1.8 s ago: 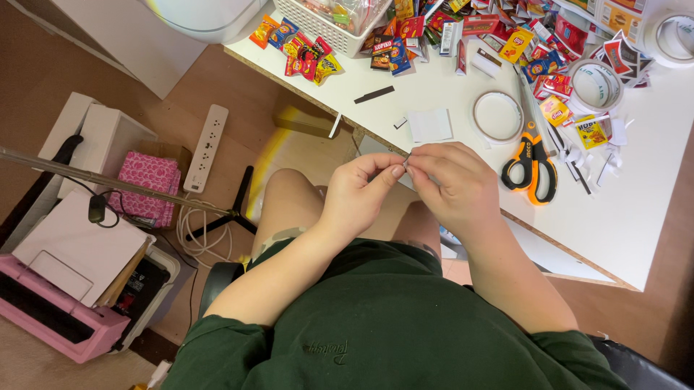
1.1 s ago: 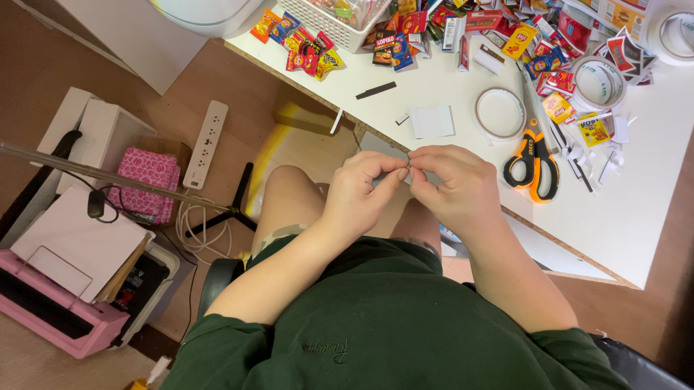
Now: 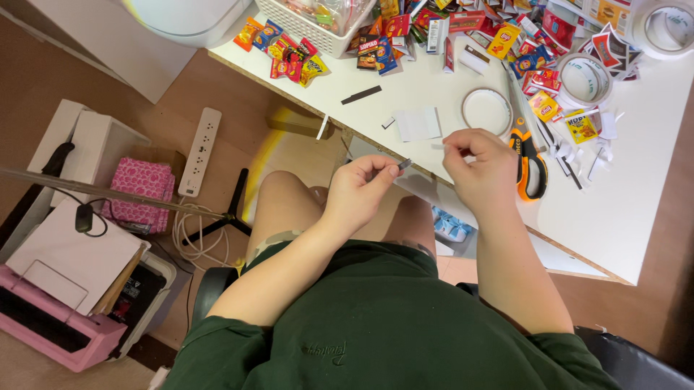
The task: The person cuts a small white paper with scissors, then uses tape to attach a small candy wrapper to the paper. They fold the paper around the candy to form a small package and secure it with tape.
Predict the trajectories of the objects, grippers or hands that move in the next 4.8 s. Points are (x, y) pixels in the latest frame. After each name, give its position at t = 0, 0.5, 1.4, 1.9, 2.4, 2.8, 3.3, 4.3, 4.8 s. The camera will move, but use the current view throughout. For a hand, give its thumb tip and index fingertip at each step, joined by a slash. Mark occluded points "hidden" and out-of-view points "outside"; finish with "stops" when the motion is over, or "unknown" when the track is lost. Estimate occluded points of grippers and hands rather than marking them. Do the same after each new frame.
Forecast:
small paper wrapper, white with blue printed side: (418, 124) (418, 124) (418, 124) (418, 124) (418, 124) (418, 124) (414, 120) (404, 114) (397, 111)
short black strip: (403, 165) (411, 160) (415, 152) (413, 156) (422, 157) (430, 158) (453, 119) (420, 112) (413, 125)
left hand: (394, 166)/(399, 166) (402, 164)/(404, 161) (406, 158)/(405, 158) (402, 160)/(402, 162) (413, 161)/(416, 163) (424, 164)/(428, 163) (426, 181)/(414, 136) (396, 170)/(396, 136) (388, 165)/(395, 131)
right hand: (453, 147)/(448, 147) (496, 138)/(488, 128) (445, 160)/(432, 140) (434, 158)/(420, 153) (426, 153)/(424, 158) (435, 155)/(434, 155) (461, 114)/(461, 112) (428, 111)/(425, 104) (424, 123)/(420, 121)

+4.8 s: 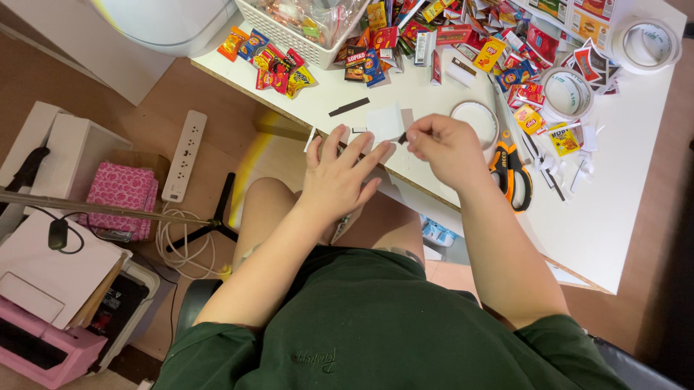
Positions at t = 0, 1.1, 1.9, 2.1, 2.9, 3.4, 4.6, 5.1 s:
small paper wrapper, white with blue printed side: (386, 124) (395, 152) (391, 152) (385, 155) (400, 162) (432, 140) (355, 187) (345, 189)
short black strip: (402, 138) (401, 150) (409, 154) (404, 161) (422, 166) (455, 151) (358, 193) (347, 196)
left hand: (377, 178)/(385, 144) (372, 193)/(383, 162) (384, 193)/(383, 165) (374, 170)/(380, 162) (391, 178)/(388, 145) (390, 170)/(385, 144) (351, 206)/(357, 201) (342, 201)/(346, 202)
right hand: (413, 136)/(409, 134) (412, 146)/(405, 142) (420, 152)/(416, 151) (414, 161)/(413, 158) (433, 168)/(430, 163) (469, 154)/(466, 152) (367, 192)/(367, 194) (355, 198)/(358, 196)

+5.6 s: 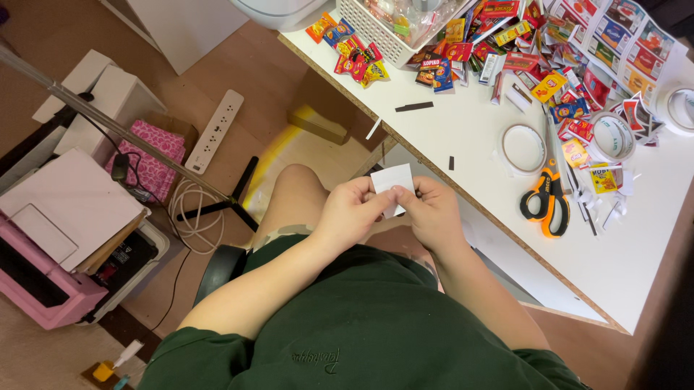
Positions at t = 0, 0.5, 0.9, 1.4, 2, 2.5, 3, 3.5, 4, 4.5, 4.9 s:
small paper wrapper, white with blue printed side: (393, 184) (388, 182) (397, 192) (386, 193) (379, 168) (377, 171) (378, 181) (382, 175) (372, 164) (376, 171) (385, 182)
short black strip: (396, 185) (391, 184) (397, 193) (390, 183) (382, 170) (383, 172) (385, 175) (386, 178) (375, 166) (378, 173) (385, 183)
left hand: (392, 195)/(387, 199) (389, 181)/(387, 193) (398, 198)/(392, 198) (389, 191)/(388, 202) (374, 187)/(378, 199) (378, 186)/(381, 197) (379, 196)/(368, 206) (380, 196)/(375, 194) (370, 184)/(365, 185) (368, 190)/(364, 191) (369, 188)/(371, 176)
right hand: (395, 184)/(397, 192) (413, 188)/(409, 166) (409, 189)/(416, 172) (400, 190)/(409, 166) (405, 183)/(406, 177) (389, 192)/(388, 188) (387, 197)/(389, 199) (396, 195)/(395, 194) (416, 186)/(426, 174) (424, 181)/(426, 184) (548, 164)/(541, 147)

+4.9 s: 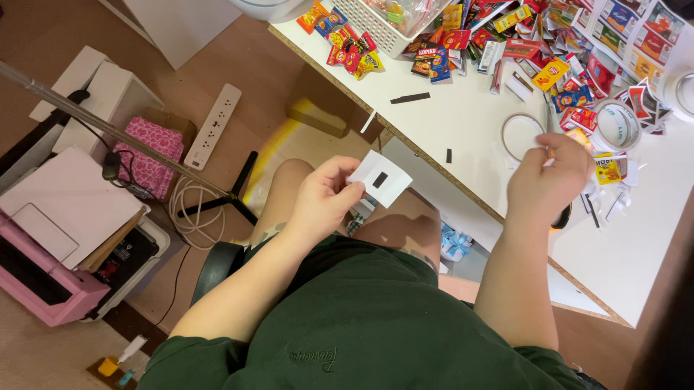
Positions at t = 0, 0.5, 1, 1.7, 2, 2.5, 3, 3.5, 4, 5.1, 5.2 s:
small paper wrapper, white with blue printed side: (380, 179) (382, 203) (377, 189) (375, 185) (379, 201) (378, 204) (379, 204) (382, 206) (387, 208) (391, 218) (390, 217)
short black strip: (380, 180) (380, 200) (374, 190) (374, 191) (379, 199) hidden hidden hidden hidden hidden hidden
left hand: (363, 185)/(365, 172) (362, 194)/(377, 181) (367, 192)/(370, 177) (368, 186)/(371, 176) (370, 199)/(374, 186) (362, 187)/(375, 186) (370, 193)/(371, 189) (371, 192)/(371, 195) (369, 196)/(371, 201) (380, 204)/(380, 211) (379, 202)/(379, 208)
right hand: (548, 157)/(540, 139) (399, 201)/(406, 165) (401, 195)/(407, 165) (393, 201)/(399, 179) (392, 194)/(398, 182) (402, 201)/(389, 203) (403, 201)/(387, 203) (401, 202)/(391, 206) (414, 198)/(397, 198) (397, 209)/(395, 209) (400, 209)/(395, 209)

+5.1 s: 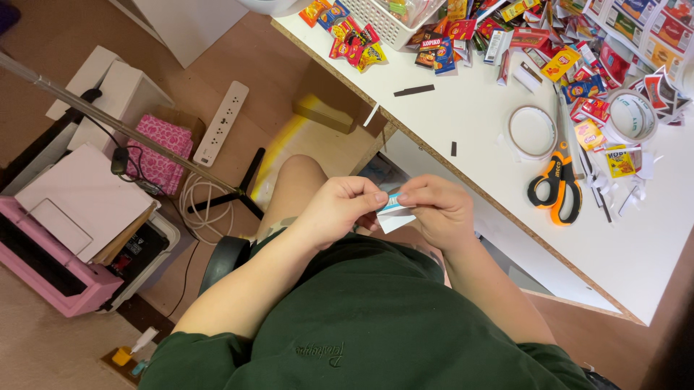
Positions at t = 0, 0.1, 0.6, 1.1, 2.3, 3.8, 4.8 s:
small paper wrapper, white with blue printed side: (395, 211) (394, 211) (388, 204) (385, 178) (364, 150) (365, 147) (359, 151)
left hand: (384, 197)/(384, 204) (383, 195)/(383, 201) (376, 193)/(375, 200) (368, 181)/(370, 186) (360, 171)/(362, 171) (372, 170)/(367, 162) (344, 160)/(341, 163)
right hand: (401, 202)/(399, 202) (404, 202)/(399, 202) (393, 195)/(397, 189) (408, 167)/(409, 162) (368, 168)/(370, 167) (371, 168)/(374, 165) (486, 126)/(486, 131)

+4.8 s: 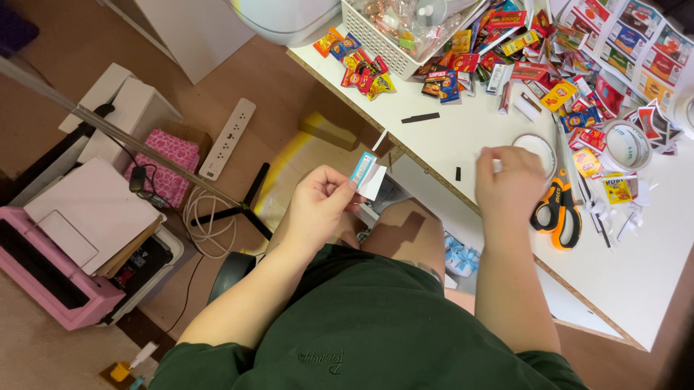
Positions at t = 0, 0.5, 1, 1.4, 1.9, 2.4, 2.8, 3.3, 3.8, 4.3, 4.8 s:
small paper wrapper, white with blue printed side: (368, 175) (376, 187) (381, 209) stops
left hand: (353, 183)/(350, 186) (358, 188)/(354, 191) (364, 212)/(363, 213) (368, 212)/(367, 214) (374, 221)/(367, 196) (372, 219)/(365, 195) (371, 221)/(375, 203) (381, 221)/(384, 203) (383, 220)/(387, 202) (388, 219)/(380, 174) (384, 216)/(385, 200)
right hand: (489, 153)/(489, 158) (447, 165)/(455, 143) (378, 220)/(382, 218) (383, 214)/(390, 219) (384, 209)/(390, 216) (385, 210)/(390, 214) (394, 209)/(400, 211) (398, 206)/(403, 210) (399, 202)/(406, 208) (398, 199)/(406, 205) (403, 199)/(405, 190)

